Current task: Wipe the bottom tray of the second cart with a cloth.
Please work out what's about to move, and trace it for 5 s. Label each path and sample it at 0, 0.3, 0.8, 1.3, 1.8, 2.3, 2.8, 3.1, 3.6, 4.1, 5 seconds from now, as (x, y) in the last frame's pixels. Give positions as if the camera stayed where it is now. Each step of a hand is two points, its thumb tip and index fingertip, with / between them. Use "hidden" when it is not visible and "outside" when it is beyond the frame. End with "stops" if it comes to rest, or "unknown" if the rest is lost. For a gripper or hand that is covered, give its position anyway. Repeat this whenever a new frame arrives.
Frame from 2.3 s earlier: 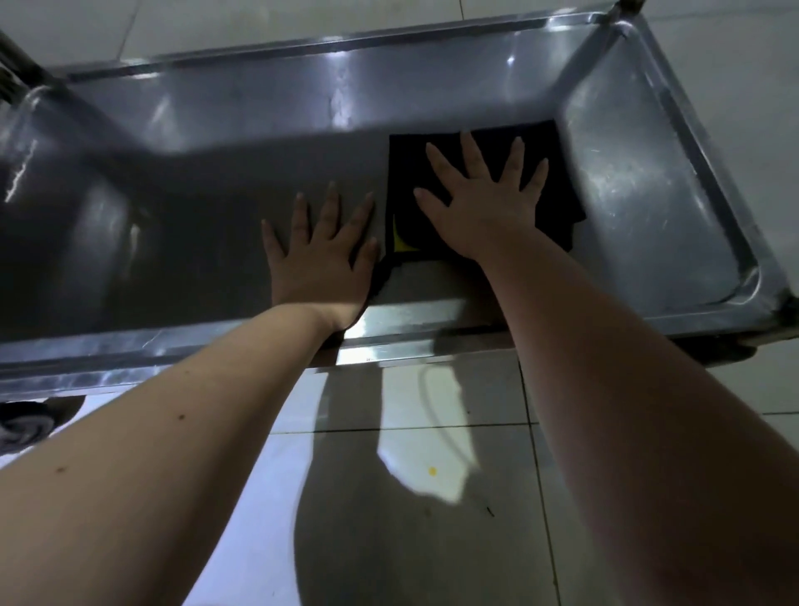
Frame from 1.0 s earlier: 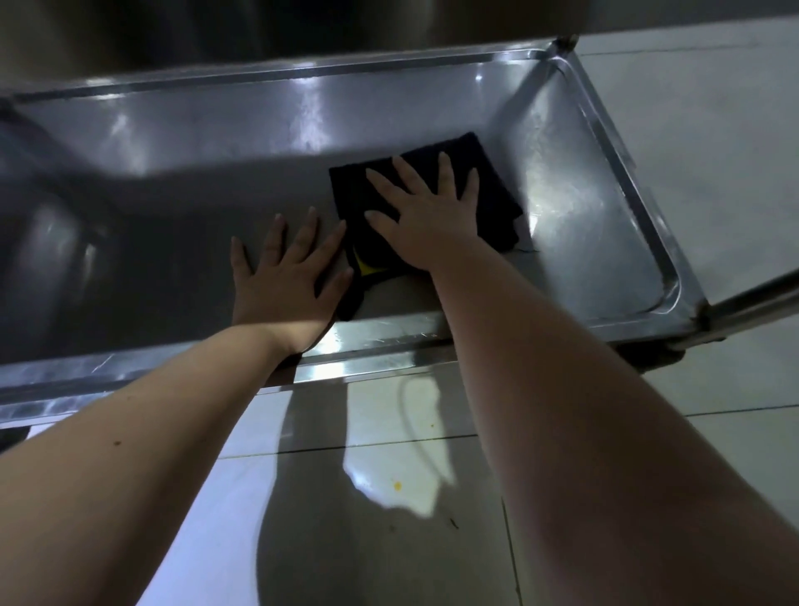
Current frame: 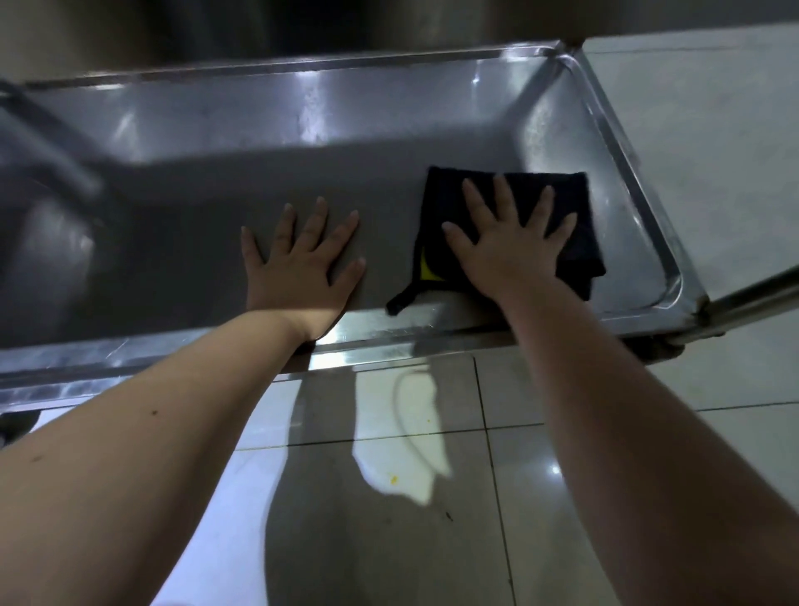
black and yellow folded cloth: (509, 232) (494, 252) (512, 277) (591, 263) (310, 300) (244, 221) (205, 329) (147, 336) (171, 233) (140, 341) (57, 338)
left hand: (359, 258)/(353, 209) (358, 260)/(351, 211) (359, 260)/(355, 211) (354, 257)/(353, 211) (259, 243)/(258, 206) (296, 218)/(274, 172) (263, 343)/(261, 275) (208, 341)/(195, 272) (221, 233)/(209, 182) (187, 345)/(183, 281) (102, 357)/(112, 283)
right hand: (448, 224)/(471, 180) (440, 257)/(449, 204) (447, 282)/(468, 226) (529, 257)/(555, 211) (304, 279)/(317, 217) (348, 291)/(366, 235) (335, 281)/(351, 228) (273, 281)/(293, 229) (274, 282)/(291, 229) (253, 271)/(259, 222) (193, 288)/(212, 232)

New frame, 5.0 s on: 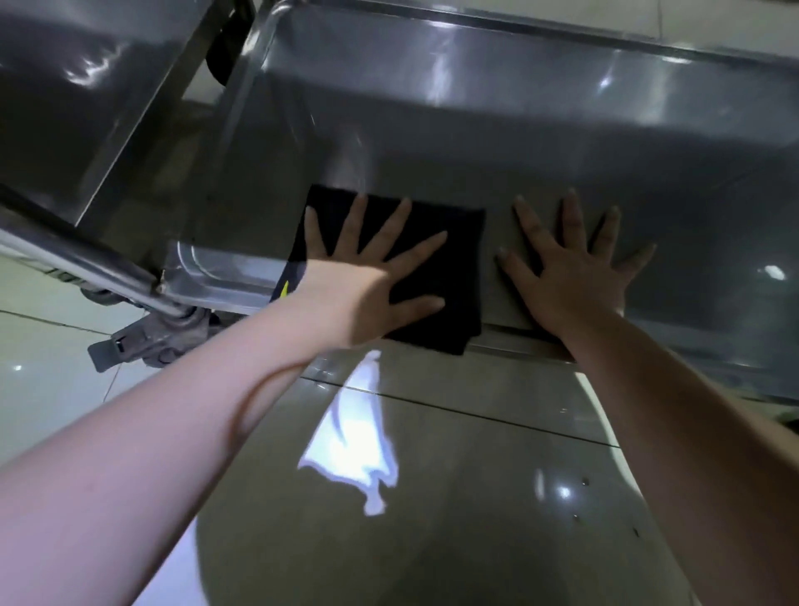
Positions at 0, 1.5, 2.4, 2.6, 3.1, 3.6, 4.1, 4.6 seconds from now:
black and yellow folded cloth: (387, 267) (287, 209) (268, 212) (294, 147) (286, 239) (387, 250) (364, 246) (551, 303)
left hand: (437, 299)/(440, 227) (344, 224)/(327, 159) (328, 227)/(309, 165) (345, 163)/(331, 109) (347, 265)/(332, 200) (452, 284)/(436, 213) (419, 284)/(402, 214) (612, 353)/(604, 274)
right hand: (501, 251)/(524, 198) (404, 237)/(419, 189) (403, 230)/(418, 182) (402, 227)/(419, 180) (405, 229)/(415, 181) (541, 281)/(542, 233) (563, 274)/(565, 225) (608, 250)/(626, 205)

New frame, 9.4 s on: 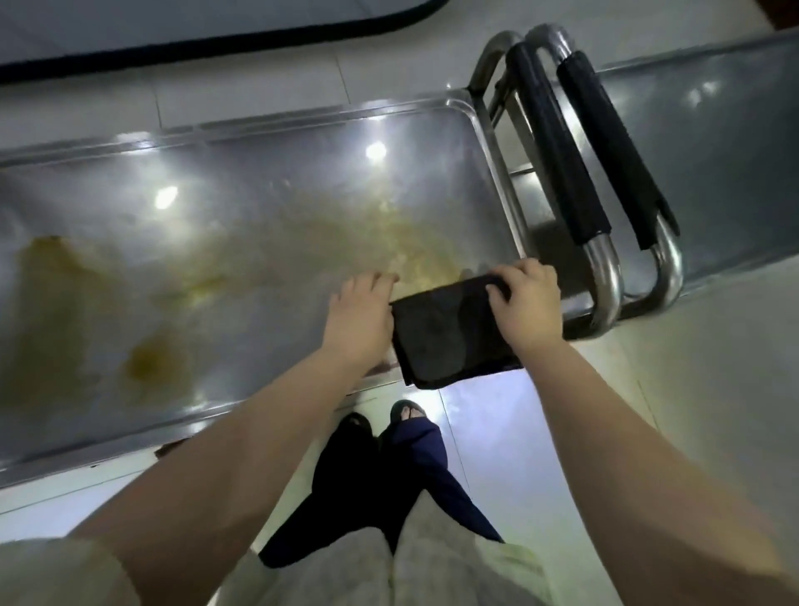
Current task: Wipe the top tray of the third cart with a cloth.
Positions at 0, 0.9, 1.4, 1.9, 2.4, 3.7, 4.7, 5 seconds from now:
black and yellow folded cloth: (459, 329) (430, 246) (411, 181) (468, 312) (434, 184) (436, 251) (388, 291) (356, 157)
left hand: (383, 303)/(394, 269) (350, 251)/(341, 217) (347, 252)/(338, 218) (348, 251)/(339, 217) (351, 252)/(340, 217) (342, 243)/(335, 213) (284, 236)/(277, 200) (285, 235)/(277, 200)
right hand: (493, 285)/(494, 271) (391, 256)/(398, 216) (372, 179)/(384, 145) (435, 334)/(435, 292) (398, 185)/(405, 149) (398, 263)/(405, 224) (349, 308)/(357, 265) (308, 164)/(324, 128)

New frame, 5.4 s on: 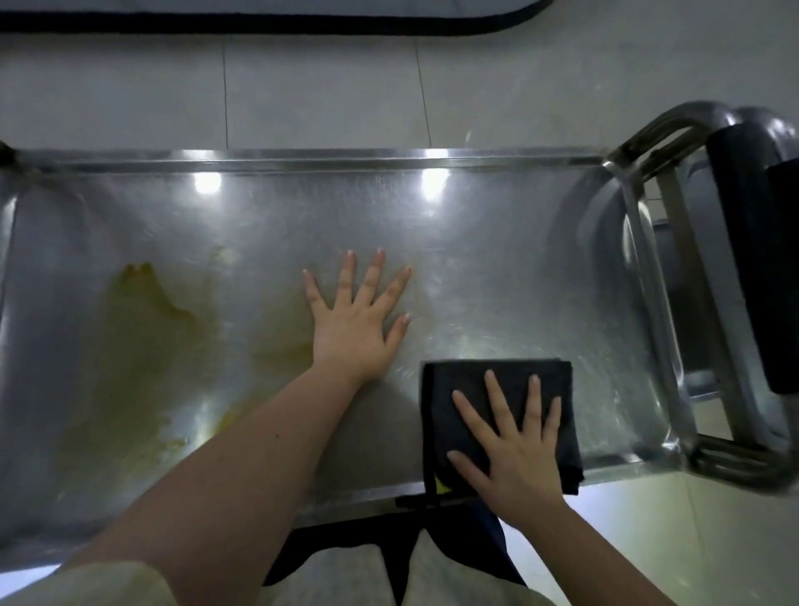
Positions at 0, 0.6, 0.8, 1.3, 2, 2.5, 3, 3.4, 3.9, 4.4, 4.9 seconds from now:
black and yellow folded cloth: (499, 427) (467, 209) (563, 205) (456, 207) (476, 237) (628, 241) (552, 293) (541, 333) (632, 350) (495, 412) (649, 401)
left hand: (405, 311)/(402, 265) (407, 311)/(399, 264) (411, 310)/(404, 264) (410, 306)/(374, 252) (416, 302)/(379, 249) (422, 298)/(388, 246) (408, 289)/(386, 243) stops
right hand: (449, 449)/(456, 394) (421, 221)/(431, 177) (519, 213)/(527, 173) (403, 228)/(404, 180) (428, 255)/(433, 206) (581, 247)/(594, 212) (510, 314)/(515, 262) (490, 354)/(499, 300) (600, 363)/(613, 315) (439, 395)/(451, 344) (609, 376)/(631, 337)

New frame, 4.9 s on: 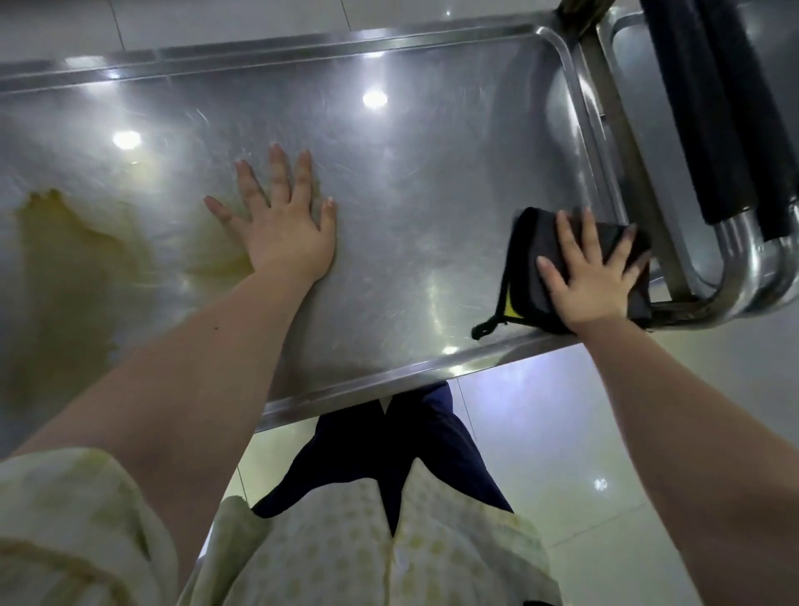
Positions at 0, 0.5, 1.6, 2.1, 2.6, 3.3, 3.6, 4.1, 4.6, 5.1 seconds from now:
black and yellow folded cloth: (579, 272) (484, 307) (339, 253) (300, 214) (257, 93) (326, 327) (330, 323) (196, 146) (232, 327) (105, 126)
left hand: (324, 198)/(297, 154) (326, 197)/(300, 152) (198, 225)/(160, 180) (196, 224)/(160, 179) (193, 224)/(159, 178) (282, 261)/(264, 209) (391, 311)/(369, 264) (264, 140)/(236, 97) (298, 322)/(276, 272) (187, 127)/(164, 79)
right hand: (540, 255)/(561, 215) (441, 307)/(459, 250) (314, 284)/(304, 227) (277, 251)/(270, 197) (228, 113)/(235, 62) (335, 204)/(328, 158) (325, 174)/(313, 133) (327, 170)/(312, 129) (272, 175)/(273, 129) (266, 166)/(267, 126)

